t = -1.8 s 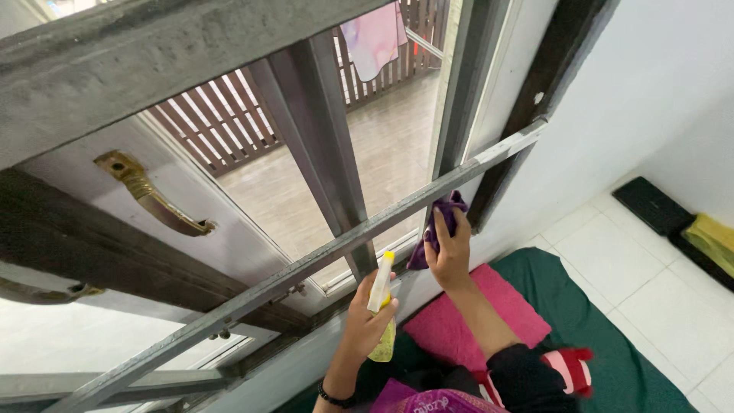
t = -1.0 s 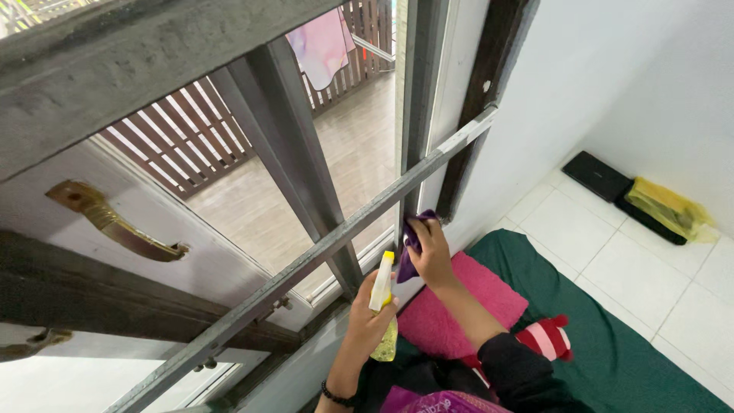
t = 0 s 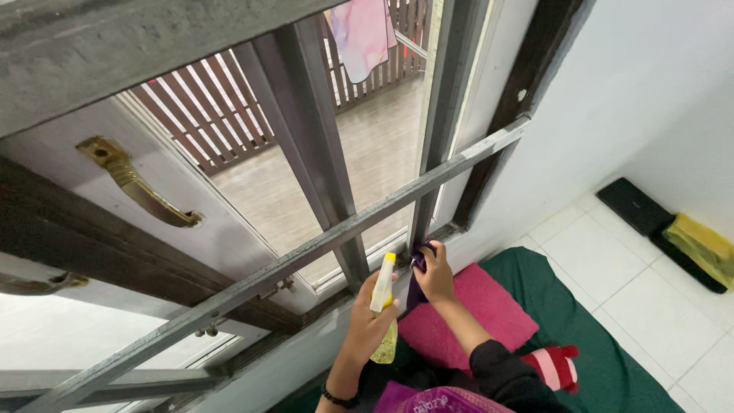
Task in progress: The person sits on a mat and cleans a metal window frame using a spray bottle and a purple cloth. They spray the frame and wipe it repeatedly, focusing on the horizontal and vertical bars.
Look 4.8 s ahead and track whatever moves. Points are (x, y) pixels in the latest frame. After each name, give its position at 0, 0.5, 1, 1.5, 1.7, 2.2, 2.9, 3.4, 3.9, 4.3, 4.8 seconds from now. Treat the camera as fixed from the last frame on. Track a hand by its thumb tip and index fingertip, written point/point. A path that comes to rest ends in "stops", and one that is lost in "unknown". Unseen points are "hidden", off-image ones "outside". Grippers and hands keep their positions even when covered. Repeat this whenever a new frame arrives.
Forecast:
yellow spray bottle with white trigger: (384, 317) (386, 311) (384, 308) (380, 320) (382, 326) (395, 332) (416, 326) (418, 319) (401, 313) (390, 311) (391, 312)
purple cloth: (420, 270) (426, 219) (419, 239) (414, 268) (416, 269) (419, 272) (431, 244) (437, 244) (430, 260) (437, 235) (438, 238)
left hand: (397, 304)/(392, 276) (398, 295)/(393, 270) (397, 293)/(390, 268) (392, 303)/(380, 275) (394, 310)/(384, 283) (404, 314)/(392, 289) (424, 308)/(406, 284) (427, 296)/(409, 273) (416, 294)/(407, 266) (405, 295)/(398, 267) (404, 301)/(397, 270)
right hand: (414, 263)/(421, 247) (428, 206)/(441, 186) (416, 232)/(433, 219) (413, 248)/(424, 230) (413, 249)/(423, 230) (415, 249)/(422, 232) (420, 223)/(421, 203) (424, 224)/(422, 204) (419, 244)/(416, 223) (429, 213)/(429, 199) (435, 215)/(438, 201)

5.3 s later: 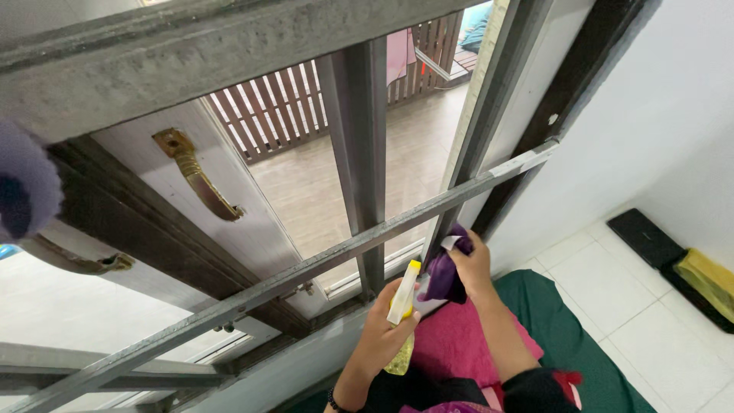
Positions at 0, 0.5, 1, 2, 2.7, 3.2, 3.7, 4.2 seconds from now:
yellow spray bottle with white trigger: (401, 325) (379, 341) (358, 354) (373, 355) (369, 354) (368, 359) (365, 359) (361, 361)
purple cloth: (446, 266) (435, 234) (419, 248) (428, 282) (439, 237) (441, 239) (441, 272) (437, 243)
left hand: (419, 314)/(415, 284) (396, 331)/(392, 299) (375, 343)/(370, 310) (389, 346)/(388, 316) (384, 344)/(383, 315) (384, 348)/(383, 318) (381, 350)/(380, 320) (375, 350)/(375, 320)
right hand: (448, 246)/(455, 233) (422, 243)/(418, 236) (413, 261)/(403, 249) (417, 295)/(410, 281) (422, 248)/(415, 228) (418, 245)/(414, 228) (416, 277)/(416, 260) (416, 248)/(414, 229)

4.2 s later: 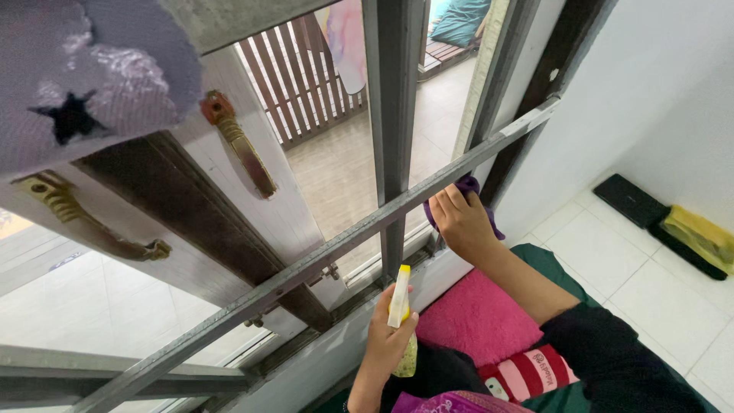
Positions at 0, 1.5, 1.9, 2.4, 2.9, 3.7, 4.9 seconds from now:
purple cloth: (460, 203) (451, 251) (454, 218) (453, 229) (447, 244) (449, 251) (440, 239)
right hand: (439, 211)/(435, 193) (427, 257)/(427, 250) (429, 222)/(427, 205) (427, 232)/(428, 217) (430, 256)/(426, 244) (429, 263)/(424, 252) (429, 246)/(423, 231)

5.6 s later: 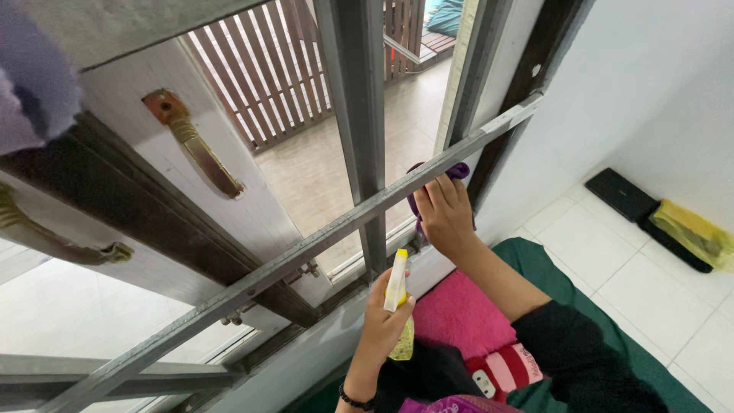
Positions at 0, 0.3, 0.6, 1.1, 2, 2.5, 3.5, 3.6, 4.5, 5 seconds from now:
yellow spray bottle with white trigger: (398, 311) (394, 316) (391, 322) (391, 325) (390, 321) (414, 301) (446, 284) (451, 288) (525, 255) (538, 271)
purple cloth: (437, 189) (451, 213) (450, 244) (446, 244) (436, 254) (452, 197) (457, 194) (457, 191) (519, 181) (542, 188)
left hand: (412, 298)/(403, 271) (407, 302)/(396, 275) (405, 309)/(396, 282) (404, 312)/(393, 284) (405, 309)/(396, 280) (430, 291)/(428, 264) (454, 269)/(436, 244) (457, 271)/(439, 248) (538, 246)/(536, 221) (554, 266)/(559, 239)
right hand: (419, 199)/(417, 182) (422, 221)/(420, 202) (421, 250)/(419, 234) (419, 253)/(416, 239) (444, 252)/(441, 230) (480, 162)/(475, 149) (463, 179)/(464, 143) (461, 175)/(461, 138) (541, 183)/(525, 148) (564, 185)/(548, 150)

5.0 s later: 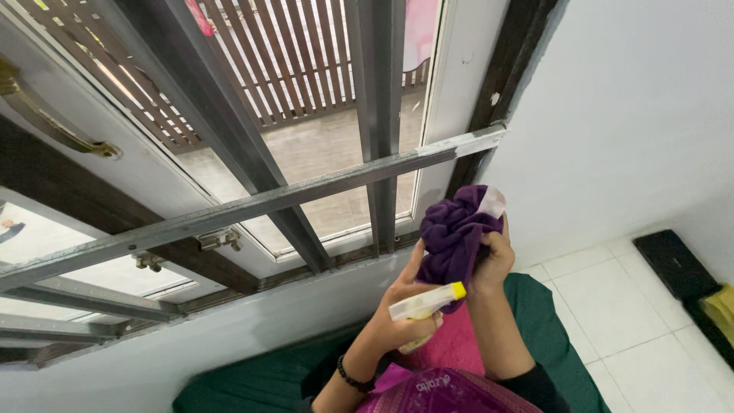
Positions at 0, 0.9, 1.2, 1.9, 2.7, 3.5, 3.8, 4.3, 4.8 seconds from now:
yellow spray bottle with white trigger: (417, 319) (408, 302) (401, 298) (428, 298) (432, 311) (416, 290) (431, 297) (437, 315) (417, 309)
purple cloth: (456, 234) (444, 244) (463, 240) (486, 268) (499, 268) (502, 266) (484, 257) (467, 268) (487, 286)
left hand: (436, 319)/(453, 293) (406, 284)/(413, 252) (411, 287)/(410, 242) (442, 278)/(446, 264) (437, 292)/(454, 249) (424, 279)/(436, 258) (440, 282)/(452, 255) (448, 304)/(454, 251) (439, 308)/(460, 284)
right hand: (482, 238)/(481, 195) (452, 252)/(453, 234) (481, 243)/(498, 219) (492, 262)/(494, 228) (515, 246)/(508, 231) (571, 240)/(575, 216) (511, 260)/(516, 241) (464, 285)/(475, 256) (518, 264)/(513, 256)

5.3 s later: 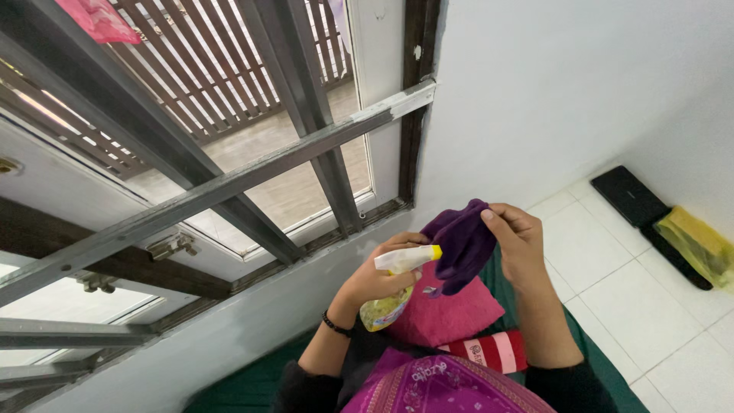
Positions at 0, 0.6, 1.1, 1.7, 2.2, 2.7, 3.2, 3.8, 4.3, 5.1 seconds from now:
yellow spray bottle with white trigger: (392, 288) (391, 262) (408, 291) (403, 276) (397, 288) (391, 286) (389, 283) (368, 279) (396, 302) (389, 303)
purple cloth: (461, 243) (458, 229) (465, 230) (452, 232) (440, 259) (443, 262) (481, 230) (451, 221) (423, 230) (431, 240)
left hand: (416, 275)/(430, 256) (403, 241)/(411, 218) (420, 268)/(427, 232) (418, 256)/(426, 223) (412, 271)/(425, 242) (409, 274)/(427, 249) (406, 264)/(412, 236) (395, 252)/(402, 214) (398, 262)/(412, 213) (409, 275)/(415, 238)
right hand: (487, 214)/(480, 210) (490, 211)/(485, 203) (502, 190)/(496, 190) (477, 227)/(506, 221) (441, 248)/(438, 209) (443, 245)/(438, 235) (497, 204)/(494, 198) (512, 192)/(508, 186) (418, 264)/(422, 238) (459, 217)/(439, 209)

